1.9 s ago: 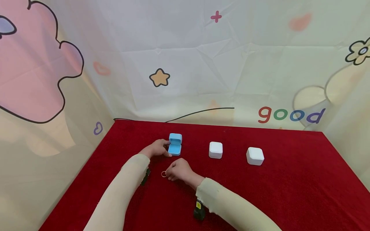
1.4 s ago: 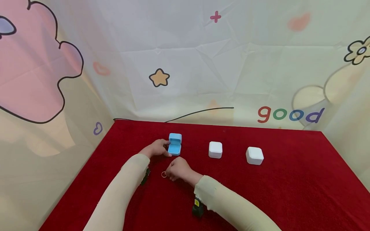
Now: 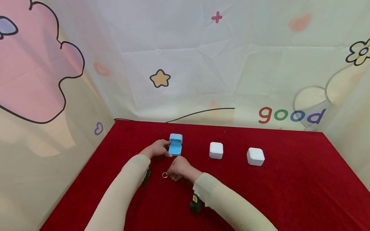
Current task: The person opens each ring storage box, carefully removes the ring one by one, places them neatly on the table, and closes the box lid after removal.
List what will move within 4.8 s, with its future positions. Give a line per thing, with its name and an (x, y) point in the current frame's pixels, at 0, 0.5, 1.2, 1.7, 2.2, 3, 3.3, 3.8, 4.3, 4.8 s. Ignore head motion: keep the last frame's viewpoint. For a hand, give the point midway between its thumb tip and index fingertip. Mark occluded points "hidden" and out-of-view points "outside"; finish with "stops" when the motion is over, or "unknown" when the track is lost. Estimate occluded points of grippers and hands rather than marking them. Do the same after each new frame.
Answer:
right hand: (171, 171) (170, 171) (170, 169) (170, 166) (171, 161) (176, 152) (179, 148) (183, 138) (184, 134) (185, 133)

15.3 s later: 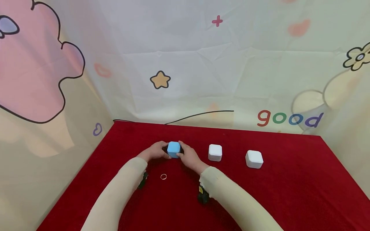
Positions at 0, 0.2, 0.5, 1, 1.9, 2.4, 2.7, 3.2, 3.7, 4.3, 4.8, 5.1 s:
left hand: (174, 149) (174, 149) (173, 148) (168, 147) (163, 145) (165, 147) (169, 148) (183, 151) (193, 152) (205, 149) (208, 149) (209, 150)
right hand: (180, 146) (180, 146) (181, 145) (182, 148) (190, 152) (198, 157) (204, 158) (214, 156) (221, 154) (226, 149) stops

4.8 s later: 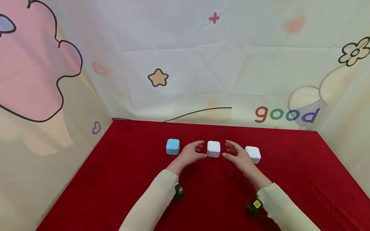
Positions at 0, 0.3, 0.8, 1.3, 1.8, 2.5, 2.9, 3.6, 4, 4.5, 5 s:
right hand: (223, 145) (222, 145) (221, 145) (219, 145) (218, 145) (215, 144) stops

